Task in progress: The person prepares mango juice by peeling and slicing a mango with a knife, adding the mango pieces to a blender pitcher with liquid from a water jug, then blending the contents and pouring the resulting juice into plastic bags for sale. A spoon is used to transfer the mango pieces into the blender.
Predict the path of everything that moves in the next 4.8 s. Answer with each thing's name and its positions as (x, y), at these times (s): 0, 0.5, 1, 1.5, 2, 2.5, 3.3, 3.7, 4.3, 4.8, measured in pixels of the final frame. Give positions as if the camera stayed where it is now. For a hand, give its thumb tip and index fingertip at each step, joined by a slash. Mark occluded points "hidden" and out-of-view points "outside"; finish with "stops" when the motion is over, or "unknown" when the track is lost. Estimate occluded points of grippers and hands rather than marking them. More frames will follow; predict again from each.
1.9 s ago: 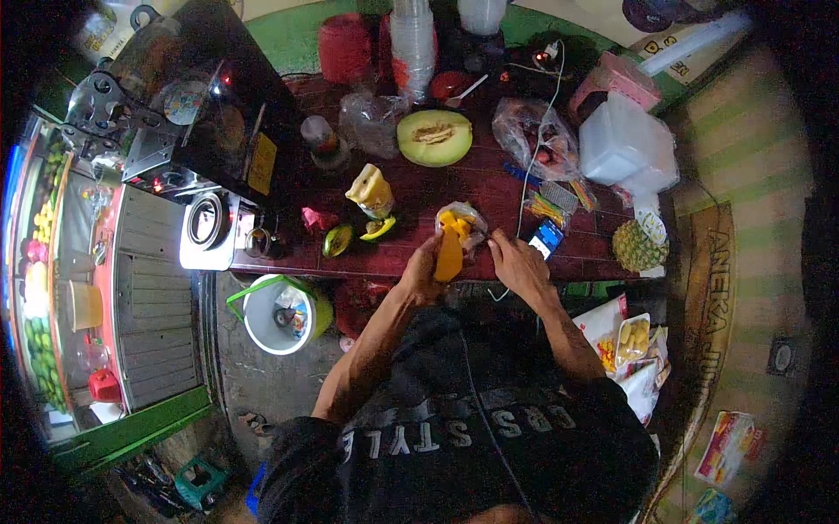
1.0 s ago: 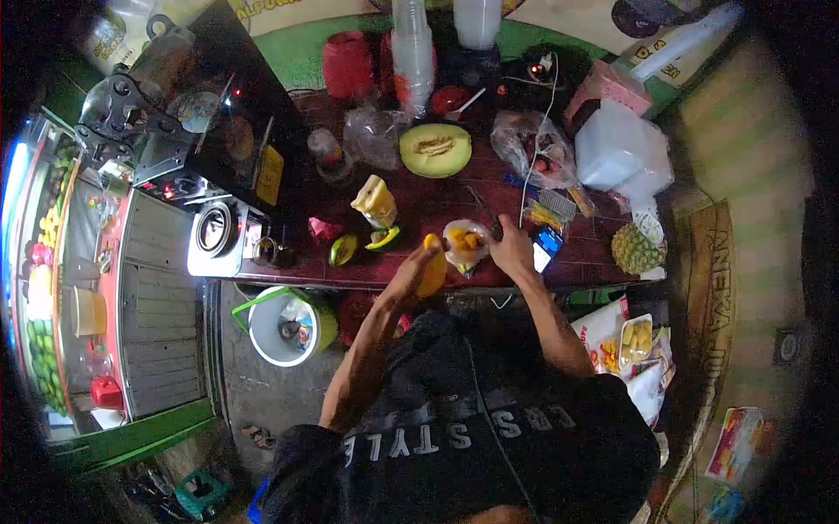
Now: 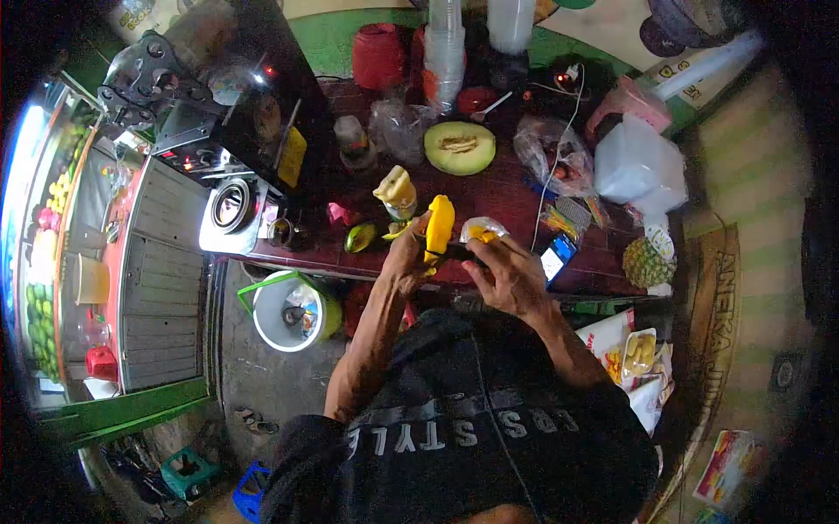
peeled yellow mango: (439, 228) (454, 217) (459, 222) (471, 239) (477, 255) (468, 265) (454, 255) (447, 263) (235, 368) (160, 395)
black-handled knife: (454, 255) (465, 226) (478, 213) (500, 202) (488, 255) (494, 255) (505, 201) (495, 211) (237, 324) (151, 348)
plastic-lined cup of mango pieces: (484, 236) (484, 236) (484, 236) (484, 236) (484, 236) (484, 236) (483, 233) (443, 243) (203, 378) (138, 385)
left hand: (424, 211)/(442, 216) (438, 201)/(455, 200) (444, 207)/(465, 214) (465, 219)/(489, 226) (470, 239)/(485, 248) (461, 246)/(477, 251) (449, 249)/(456, 249) (446, 265)/(454, 260) (234, 376)/(239, 362) (154, 390)/(159, 383)
right hand: (470, 267)/(472, 243) (478, 247)/(483, 219) (496, 233)/(493, 207) (523, 232)/(519, 208) (505, 273)/(505, 265) (504, 266)/(504, 258) (500, 228)/(515, 209) (488, 232)/(506, 213) (244, 341)/(244, 328) (159, 357)/(155, 347)

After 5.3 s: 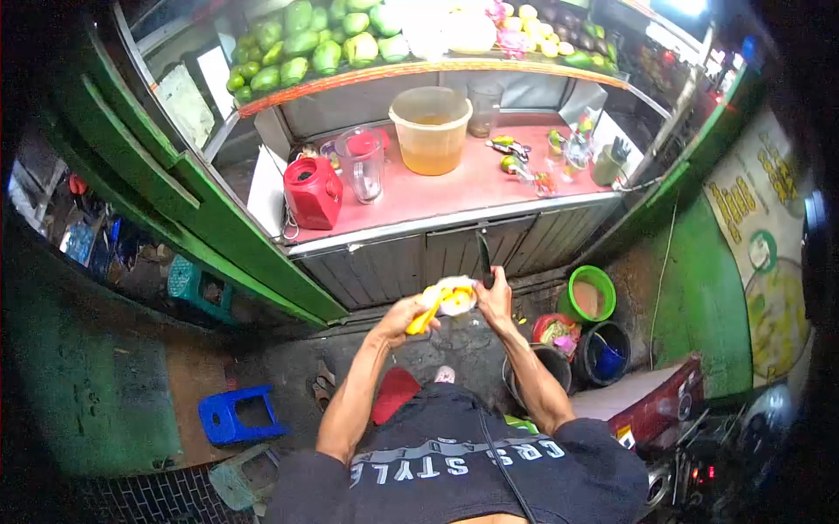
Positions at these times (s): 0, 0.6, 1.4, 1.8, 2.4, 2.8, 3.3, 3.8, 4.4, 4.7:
peeled yellow mango: (423, 316) (399, 194) (386, 172) (399, 175) (403, 171) (403, 162) (393, 180) (359, 144) (344, 132) (339, 136)
black-handled knife: (485, 261) (449, 168) (401, 158) (404, 161) (397, 168) (399, 160) (418, 154) (357, 141) (343, 129) (343, 120)
plastic-lined cup of mango pieces: (455, 296) (420, 185) (423, 167) (423, 167) (423, 167) (423, 167) (418, 178) (420, 189) (422, 200) (422, 200)
left hand: (430, 302)/(438, 303) (405, 185)/(413, 187) (381, 155)/(396, 151) (394, 159)/(410, 154) (394, 158)/(407, 154) (396, 151)/(408, 148) (388, 166)/(403, 165) (352, 131)/(361, 124) (338, 119)/(349, 111) (332, 122)/(342, 112)
right hand: (478, 281)/(490, 272) (442, 181)/(454, 178) (414, 163)/(417, 161) (416, 169)/(420, 162) (411, 172)/(416, 168) (414, 168)/(417, 157) (428, 161)/(425, 149) (373, 145)/(376, 140) (359, 131)/(362, 126) (354, 125)/(358, 120)

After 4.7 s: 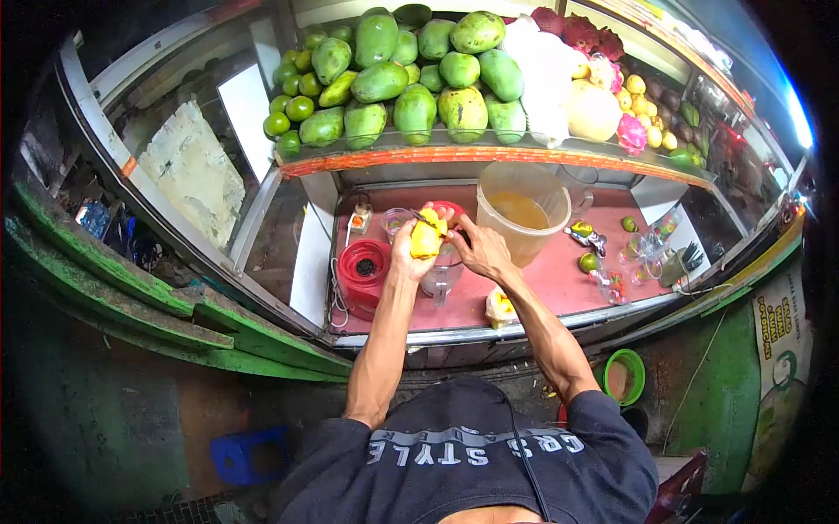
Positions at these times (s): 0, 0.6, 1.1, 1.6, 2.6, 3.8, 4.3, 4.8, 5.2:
peeled yellow mango: (425, 238) (425, 238) (417, 229) (424, 223) (410, 237) (528, 478) outside hidden hidden
black-handled knife: (437, 223) (428, 208) (450, 217) (434, 233) (450, 232) (534, 514) outside hidden hidden
left hand: (416, 215)/(432, 203) (418, 216)/(434, 212) (409, 211)/(424, 201) (416, 200)/(432, 193) (404, 221)/(418, 211) (538, 473)/(535, 481) outside outside outside/(500, 520)
right hand: (452, 235)/(454, 225) (449, 228)/(453, 208) (466, 238)/(463, 218) (450, 243)/(453, 234) (463, 240)/(469, 237) (529, 521)/(527, 522) outside outside outside

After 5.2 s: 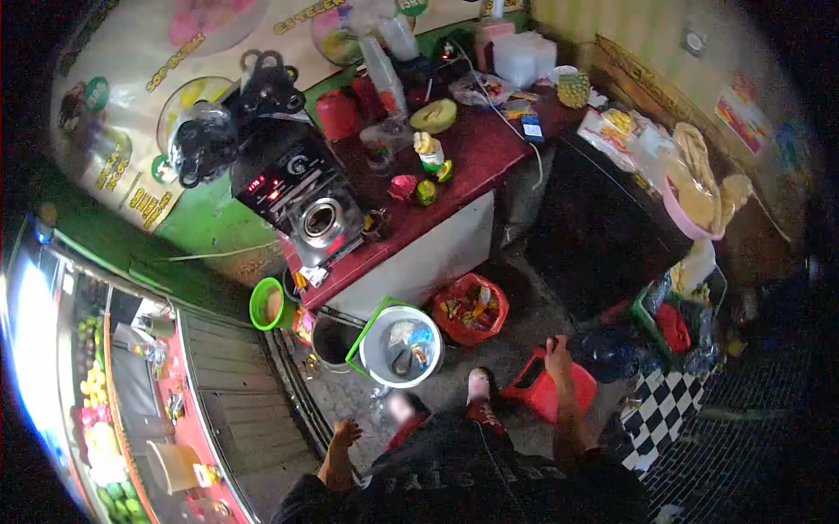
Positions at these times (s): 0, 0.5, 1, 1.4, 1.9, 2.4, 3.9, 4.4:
black-handled knife: hidden hidden (323, 406) (291, 414) hidden hidden hidden hidden
left hand: (349, 414)/(354, 416) (349, 444)/(349, 444) outside (254, 515)/(256, 514) (133, 497)/(133, 499) unknown
right hand: (546, 342)/(555, 336) (481, 268)/(496, 268) (328, 413)/(326, 400) (296, 421)/(298, 409) (258, 397)/(262, 391) (257, 392)/(260, 386) (258, 418)/(262, 411) (258, 418)/(263, 412)

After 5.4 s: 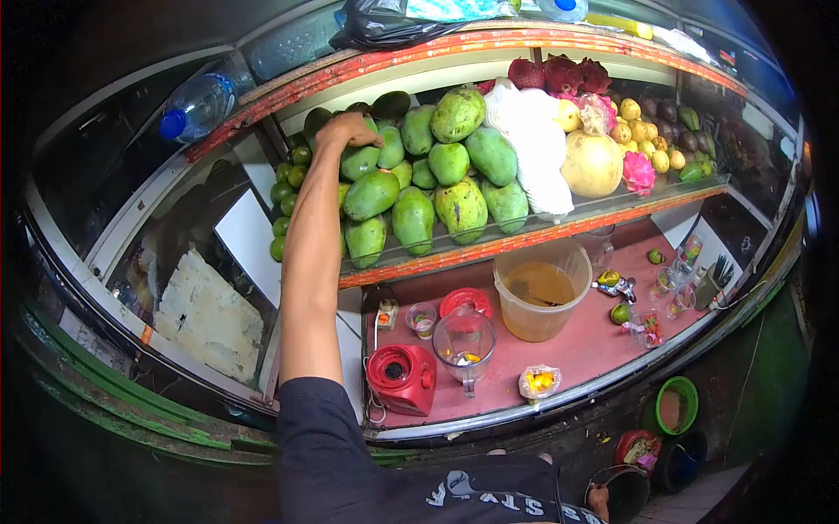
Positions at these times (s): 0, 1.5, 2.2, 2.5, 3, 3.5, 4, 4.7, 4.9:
black-handled knife: hidden (649, 376) (622, 364) (639, 375) (637, 391) (621, 384) (619, 396) (610, 403) (613, 404)
large long green mango: (359, 152) (476, 305) (542, 334) (465, 217) (356, 139) (355, 151) stops
left hand: (381, 145)/(360, 122) (488, 347)/(448, 249) (546, 364)/(539, 297) (478, 248)/(456, 176) (370, 159)/(359, 122) (382, 211)/(392, 175) (388, 204)/(392, 180) (436, 226)/(414, 185) (446, 213)/(438, 190)
right hand: (593, 486)/(595, 489) (637, 398)/(644, 387) (614, 380)/(612, 368) (632, 390)/(629, 384) (632, 402)/(630, 398) (615, 397)/(613, 394) (615, 408)/(615, 404) (605, 415)/(605, 409) (608, 416)/(608, 413)

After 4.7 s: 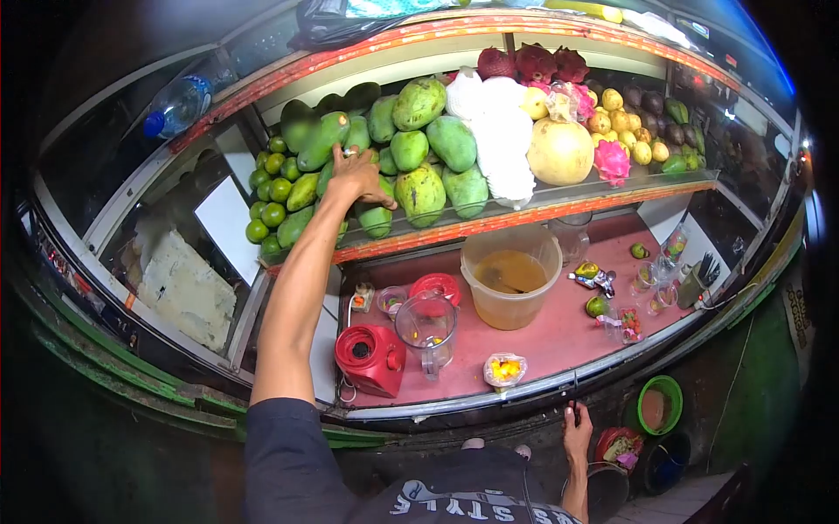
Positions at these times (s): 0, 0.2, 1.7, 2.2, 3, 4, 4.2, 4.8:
black-handled knife: (575, 397) (579, 398) (595, 416) (590, 407) (585, 428) (577, 426) (576, 424) (577, 419)
speckled yellow-green mango: (419, 103) (419, 103) (421, 91) (393, 77) (411, 78) stops
left hand: (394, 210)/(376, 171) (402, 197)/(396, 175) (435, 108)/(404, 72) (410, 93)/(380, 61) (421, 115)/(407, 97) (467, 146)/(429, 132) (480, 139)/(440, 131) (470, 169)/(444, 114)
right hand: (569, 408)/(571, 403) (573, 410)/(574, 407) (590, 422)/(593, 417) (586, 412)/(591, 407) (581, 429)/(587, 425) (572, 429)/(580, 424) (569, 427)/(577, 423) (570, 423)/(577, 415)

